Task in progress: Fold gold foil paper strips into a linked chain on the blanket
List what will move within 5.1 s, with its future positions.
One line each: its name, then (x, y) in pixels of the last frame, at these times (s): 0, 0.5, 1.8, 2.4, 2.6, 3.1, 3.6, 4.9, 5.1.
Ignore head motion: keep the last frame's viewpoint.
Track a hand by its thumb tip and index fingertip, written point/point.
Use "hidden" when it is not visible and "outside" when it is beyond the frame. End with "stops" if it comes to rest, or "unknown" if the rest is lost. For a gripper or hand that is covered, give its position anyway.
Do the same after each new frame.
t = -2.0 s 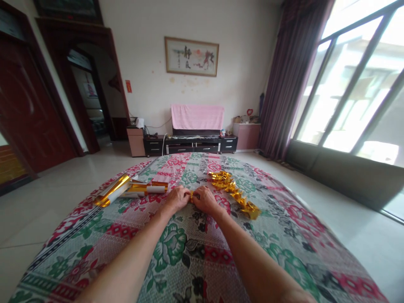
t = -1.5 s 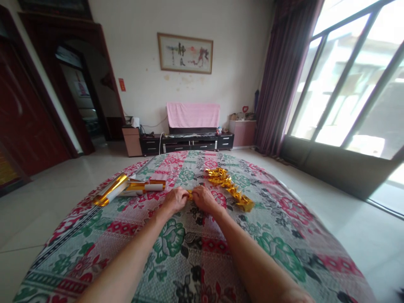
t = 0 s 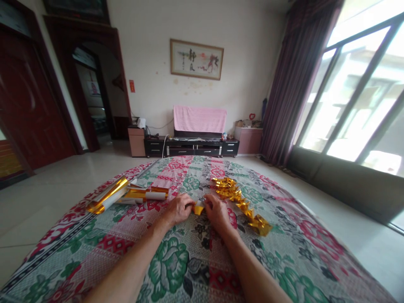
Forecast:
right hand: (208, 204)/(203, 198) (208, 208)/(203, 199) (205, 212)/(200, 211) (204, 208)/(199, 208) (205, 205)/(200, 203) (206, 203)/(202, 204) stops

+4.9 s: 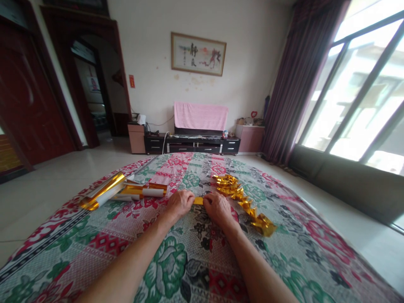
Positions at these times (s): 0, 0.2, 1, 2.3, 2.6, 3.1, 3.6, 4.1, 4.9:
right hand: (206, 199)/(204, 201) (206, 199)/(204, 201) (203, 202)/(202, 202) (203, 200)/(199, 199) (205, 200)/(198, 197) (205, 199)/(197, 197) (205, 199)/(198, 198) (204, 199)/(197, 199) (203, 199)/(200, 203)

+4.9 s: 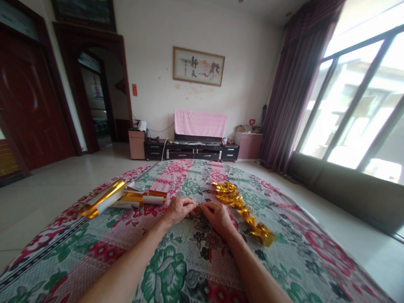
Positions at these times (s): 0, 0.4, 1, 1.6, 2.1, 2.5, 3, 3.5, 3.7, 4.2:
small folded gold foil piece: (197, 210) (197, 209) (196, 207) (197, 210) (196, 208) (197, 208) (197, 209) (194, 206) (195, 204) (197, 201)
left hand: (196, 206)/(198, 207) (193, 204)/(197, 204) (190, 200)/(195, 198) (196, 206)/(198, 206) (198, 209)/(199, 204) (197, 210)/(200, 200) (194, 206)/(197, 199) stops
right hand: (203, 207)/(199, 211) (204, 206)/(200, 211) (205, 205)/(202, 212) (203, 205)/(202, 214) (203, 205)/(201, 214) (203, 205)/(200, 213) (204, 205)/(198, 206) (202, 208)/(197, 211) (202, 207)/(197, 207) (203, 200)/(199, 199)

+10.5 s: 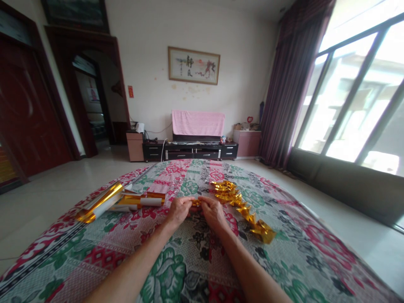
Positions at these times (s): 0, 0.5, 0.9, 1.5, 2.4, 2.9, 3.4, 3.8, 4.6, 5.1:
right hand: (203, 202)/(197, 198) (202, 201)/(196, 200) (202, 201)/(196, 200) (203, 201)/(196, 203) (203, 202)/(196, 201) (202, 201)/(196, 200) (202, 202)/(196, 201) (203, 202)/(196, 202) (203, 202)/(196, 206) (203, 202)/(197, 206)

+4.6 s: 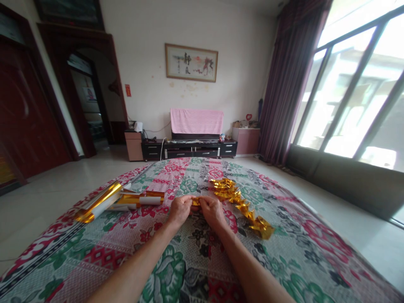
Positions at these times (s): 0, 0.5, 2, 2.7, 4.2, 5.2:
small folded gold foil piece: (196, 202) (196, 202) (194, 198) (200, 202) (228, 198) (227, 197)
left hand: (191, 200)/(196, 196) (191, 200)/(196, 196) (184, 197)/(189, 189) (193, 202)/(195, 203) (221, 202)/(221, 205) (219, 202)/(222, 199)
right hand: (202, 200)/(196, 204) (202, 200)/(196, 204) (202, 202)/(197, 201) (216, 196)/(211, 191) (243, 193)/(239, 186) (241, 193)/(236, 186)

